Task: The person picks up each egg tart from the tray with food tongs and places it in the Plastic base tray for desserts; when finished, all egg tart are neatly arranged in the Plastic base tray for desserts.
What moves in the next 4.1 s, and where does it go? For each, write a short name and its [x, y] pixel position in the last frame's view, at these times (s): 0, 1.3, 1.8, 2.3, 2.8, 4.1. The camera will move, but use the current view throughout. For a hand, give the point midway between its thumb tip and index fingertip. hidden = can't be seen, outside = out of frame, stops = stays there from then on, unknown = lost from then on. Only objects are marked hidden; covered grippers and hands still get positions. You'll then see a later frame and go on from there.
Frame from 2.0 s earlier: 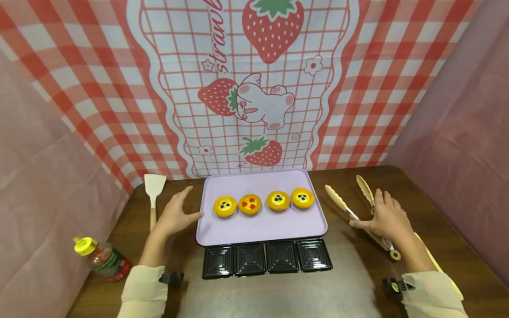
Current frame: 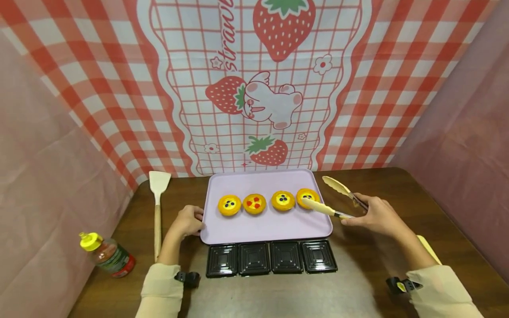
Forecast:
cream-tipped food tongs: [347, 204] [340, 206] [352, 221] [361, 250] [361, 254] [348, 225]
blueberry egg tart: [308, 198] [309, 197] [318, 211] [321, 243] [320, 252] [320, 253]
right hand: [346, 208] [339, 209] [355, 223] [362, 251] [361, 257] [346, 227]

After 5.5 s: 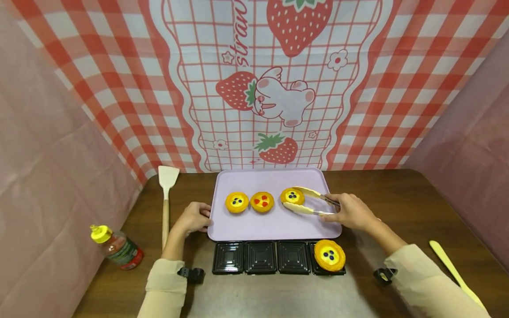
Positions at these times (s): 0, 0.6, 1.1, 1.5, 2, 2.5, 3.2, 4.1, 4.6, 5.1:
cream-tipped food tongs: [319, 204] [323, 203] [330, 216] [339, 232] [341, 250] [336, 253] [332, 253] [340, 247] [328, 220] [302, 198]
blueberry egg tart: [292, 198] [294, 196] [294, 207] [298, 224] [298, 247] [295, 253] stops
right hand: [322, 207] [327, 205] [332, 217] [340, 234] [342, 252] [337, 256] [333, 256] [338, 247] [327, 220] [302, 199]

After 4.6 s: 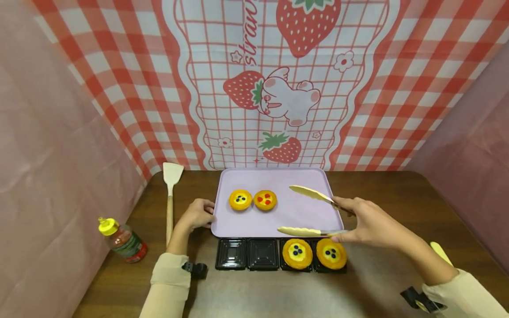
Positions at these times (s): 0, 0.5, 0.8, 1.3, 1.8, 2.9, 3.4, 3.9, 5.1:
cream-tipped food tongs: [331, 218] [305, 197] [296, 198] [292, 203] [293, 202] [305, 212] [303, 233] [299, 244] [299, 245]
strawberry egg tart: [265, 201] [265, 201] [265, 201] [265, 201] [266, 200] [270, 210] [264, 232] [261, 248] [262, 253]
right hand: [331, 219] [305, 197] [298, 199] [295, 203] [296, 203] [306, 214] [305, 233] [299, 245] [300, 245]

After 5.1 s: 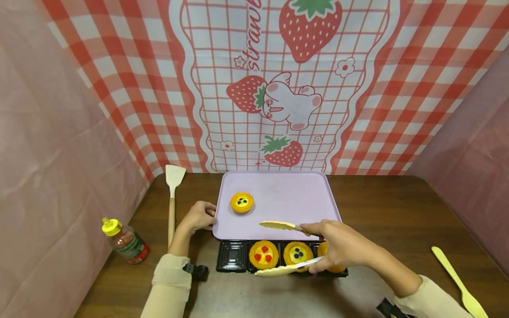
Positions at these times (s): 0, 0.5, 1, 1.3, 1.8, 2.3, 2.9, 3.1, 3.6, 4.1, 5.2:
cream-tipped food tongs: [301, 247] [301, 234] [279, 207] [269, 203] [267, 204] [267, 204] [271, 206] [273, 213] [271, 239] [265, 247] [277, 230]
blueberry egg tart: [242, 202] [242, 202] [242, 202] [242, 202] [242, 202] [243, 202] [244, 203] [243, 211] [236, 241] [234, 252] [232, 253]
right hand: [301, 247] [302, 233] [282, 207] [272, 203] [269, 206] [269, 206] [274, 208] [275, 215] [272, 239] [265, 247] [278, 229]

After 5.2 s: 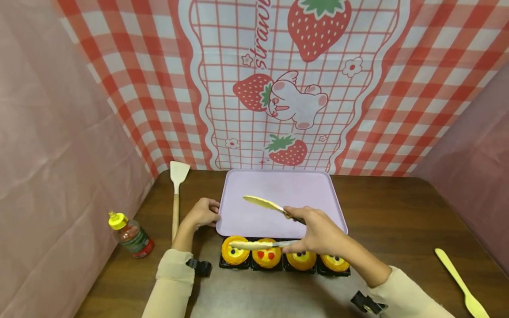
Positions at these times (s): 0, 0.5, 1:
cream-tipped food tongs: [281, 228] [365, 210] [388, 214]
right hand: [282, 227] [361, 212] [386, 216]

